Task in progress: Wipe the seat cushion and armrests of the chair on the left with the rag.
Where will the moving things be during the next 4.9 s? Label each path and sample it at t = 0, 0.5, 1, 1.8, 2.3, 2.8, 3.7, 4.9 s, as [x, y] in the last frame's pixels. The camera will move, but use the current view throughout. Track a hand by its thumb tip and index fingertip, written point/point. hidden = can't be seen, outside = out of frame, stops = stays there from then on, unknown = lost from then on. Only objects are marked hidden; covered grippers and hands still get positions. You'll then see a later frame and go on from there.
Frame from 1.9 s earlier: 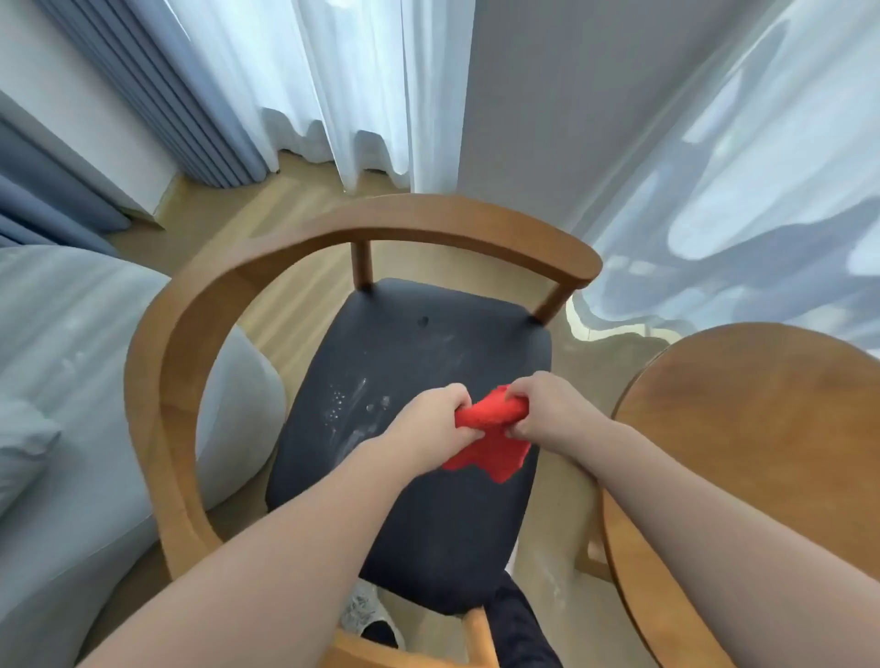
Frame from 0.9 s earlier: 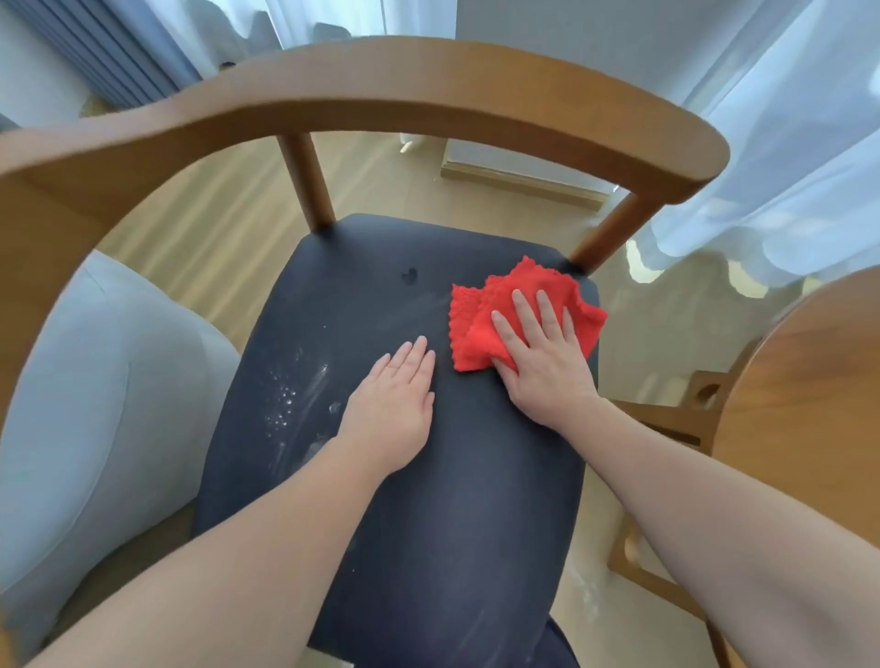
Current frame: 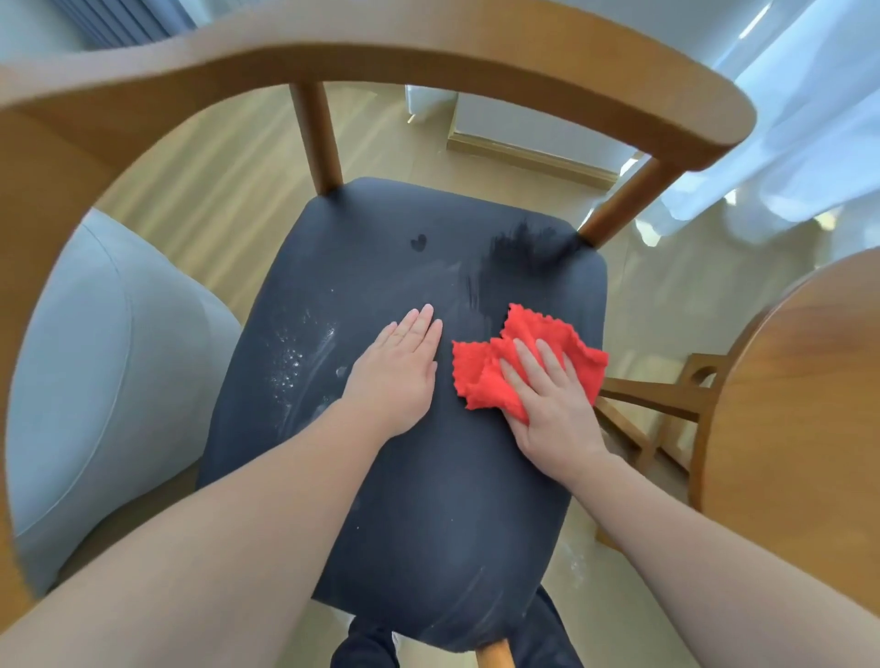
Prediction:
red rag: [528, 362] [531, 323] [529, 311] [483, 217] [464, 252] [427, 311] [382, 350] [352, 242]
left hand: [431, 354]/[434, 309] [409, 359]/[420, 318] [410, 361]/[415, 318] [223, 86]/[209, 2] [229, 83]/outside [241, 78]/outside stops
right hand: [507, 403]/[504, 366] [517, 343]/[507, 316] [524, 340]/[506, 309] [477, 245]/[467, 210] [446, 279]/[431, 245] [422, 329]/[393, 315] [378, 345]/[355, 342] [357, 221]/[349, 245]

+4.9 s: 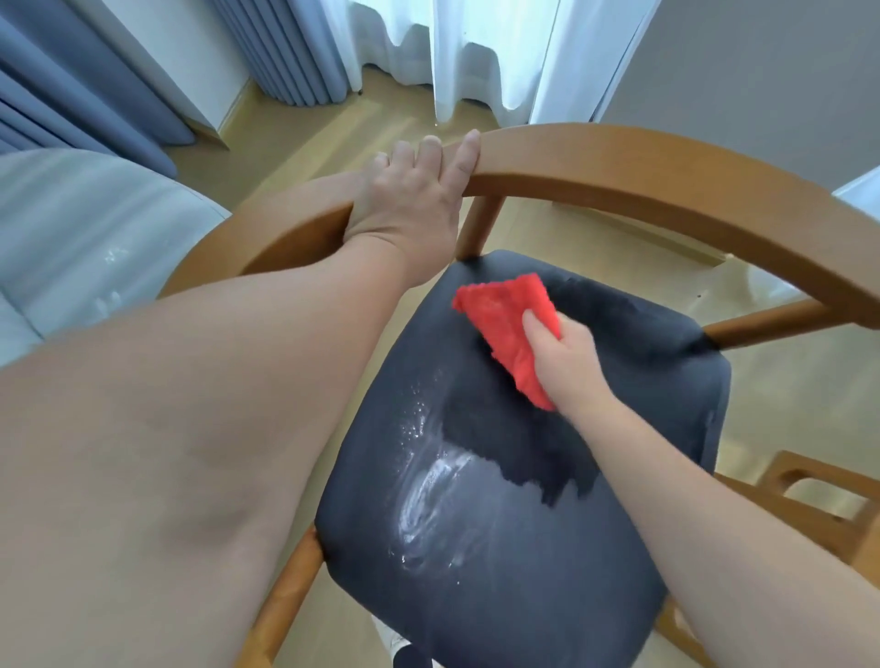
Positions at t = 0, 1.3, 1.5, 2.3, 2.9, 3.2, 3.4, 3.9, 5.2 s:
red rag: [513, 331] [473, 289] [446, 344] [416, 426] [411, 429] [420, 486] [449, 572] [354, 423] [416, 376]
left hand: [456, 188]/[466, 121] [448, 192]/[466, 121] [448, 189]/[467, 120] [204, 387]/[183, 297] [220, 613]/[162, 542] [225, 617]/[167, 542] stops
right hand: [521, 313]/[509, 332] [431, 306]/[428, 288] [401, 389]/[397, 363] [415, 466]/[384, 443] [390, 478]/[376, 436] [413, 533]/[389, 509] [452, 629]/[424, 607] [353, 419]/[336, 426] [408, 364]/[413, 381]

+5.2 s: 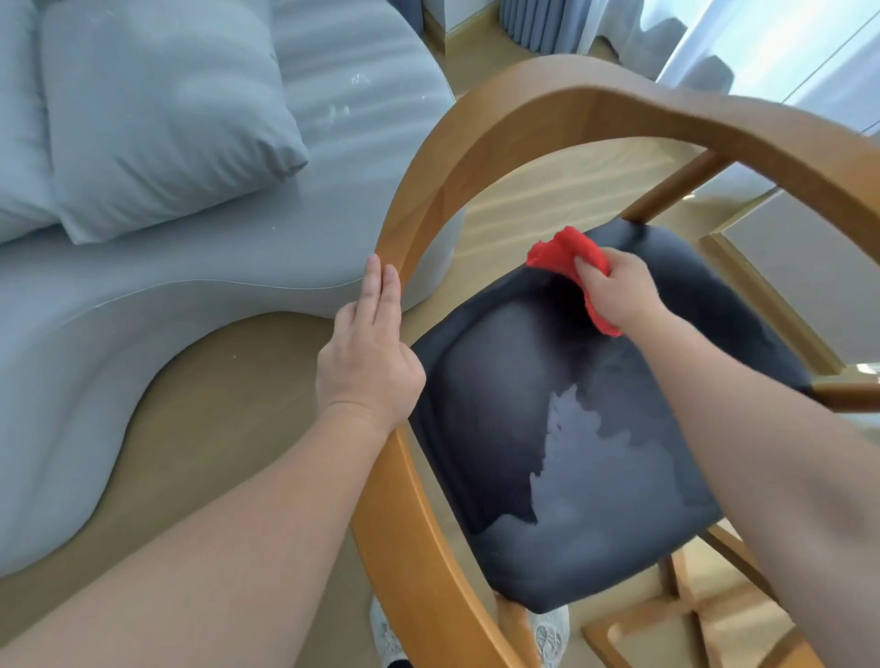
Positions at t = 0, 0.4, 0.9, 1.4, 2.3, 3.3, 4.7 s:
red rag: [576, 269] [539, 445] [561, 546] [499, 495] [621, 405] [677, 530] [804, 438]
left hand: [390, 336]/[385, 261] [388, 336]/[384, 262] [396, 354]/[394, 294] [447, 487]/[447, 494] [470, 517]/[446, 526] stops
right hand: [579, 254]/[569, 273] [532, 490]/[515, 470] [551, 559]/[523, 549] [477, 549]/[462, 536] [635, 423]/[634, 432] [690, 546]/[672, 517] [799, 492]/[779, 448]

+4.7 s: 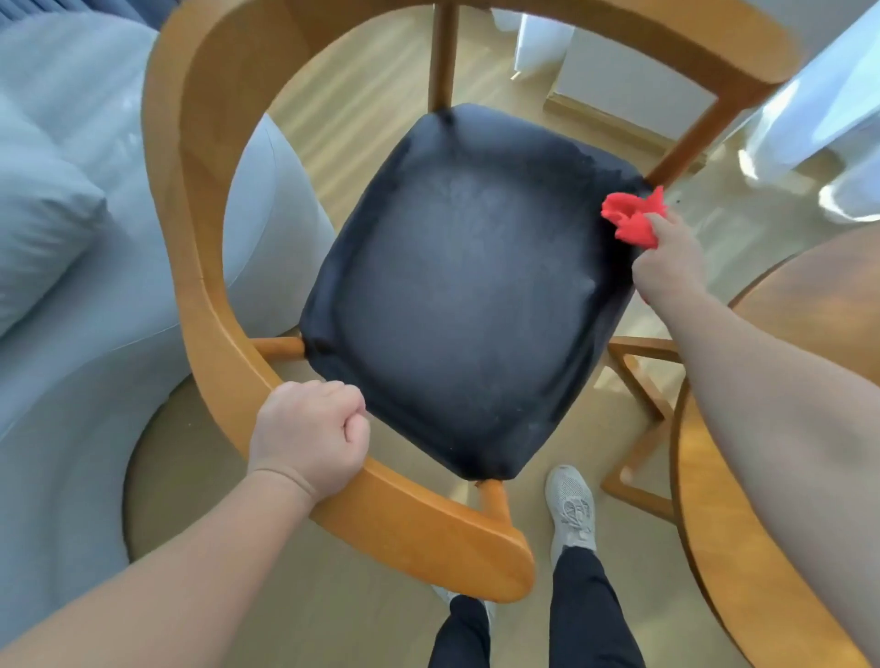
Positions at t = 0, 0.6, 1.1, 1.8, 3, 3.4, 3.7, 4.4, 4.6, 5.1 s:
red rag: [635, 216] [623, 258] [519, 469] [503, 429] [483, 533] [511, 463] [481, 509] [359, 450] [456, 510] [324, 429]
left hand: [348, 411]/[347, 431] [351, 409]/[349, 427] [352, 406]/[347, 429] [348, 405]/[344, 427] [491, 531]/[444, 454] [332, 457]/[295, 409] [333, 461]/[279, 430] [320, 488]/[287, 439] [313, 471]/[277, 429] [216, 410]/[190, 368]
right hand: [651, 262]/[625, 236] [623, 315]/[614, 254] [553, 497]/[521, 463] [513, 476]/[510, 479] [535, 509]/[460, 447] [528, 463]/[498, 416] [489, 536]/[446, 474] [367, 473]/[339, 426] [457, 528]/[416, 488] [326, 446]/[297, 402]

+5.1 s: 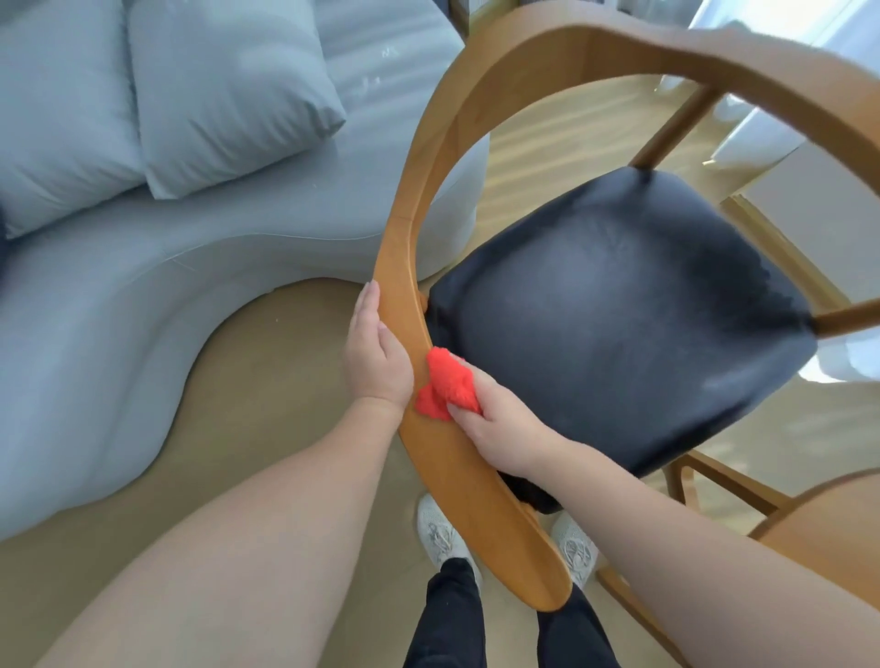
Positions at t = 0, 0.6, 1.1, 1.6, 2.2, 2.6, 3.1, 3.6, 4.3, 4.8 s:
red rag: [447, 384] [471, 431] [516, 539] [448, 394] [408, 262] [415, 194] [432, 180] [485, 105] [450, 168] [625, 42]
left hand: [372, 325]/[368, 283] [372, 322]/[370, 280] [365, 352]/[354, 313] [363, 306]/[364, 280] [365, 312]/[371, 281] [363, 305]/[378, 285] [417, 83]/[431, 77] [475, 39]/[493, 37] stops
right hand: [445, 398]/[435, 352] [474, 459]/[459, 401] [539, 609]/[493, 555] [447, 398]/[432, 365] [404, 261]/[392, 262] [406, 193]/[394, 173] [425, 183]/[442, 155] [479, 110]/[512, 69] [440, 179]/[465, 134] [606, 38]/[624, 1]

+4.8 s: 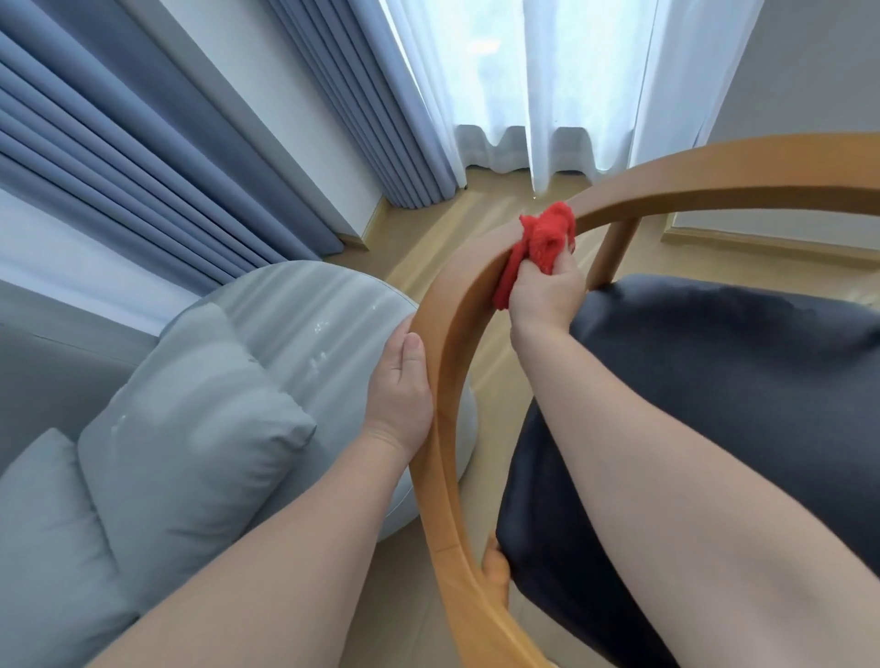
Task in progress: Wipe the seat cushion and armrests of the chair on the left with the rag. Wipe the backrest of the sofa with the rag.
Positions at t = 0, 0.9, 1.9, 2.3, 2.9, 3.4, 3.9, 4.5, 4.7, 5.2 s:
red rag: [540, 244] [597, 247] [644, 194] [793, 181] outside outside [618, 186] outside outside hidden
left hand: [409, 331]/[418, 308] [433, 336]/[411, 311] [461, 344]/[426, 297] [466, 348]/[426, 299] [478, 354]/[438, 301] [486, 361]/[444, 300] [573, 402]/[570, 356] [646, 426]/[647, 379] [684, 440]/[683, 386] unknown
right hand: [520, 249]/[518, 220] [608, 279]/[583, 240] [686, 246]/[632, 225] [835, 248]/[771, 219] outside outside [629, 225]/[582, 178] outside outside unknown

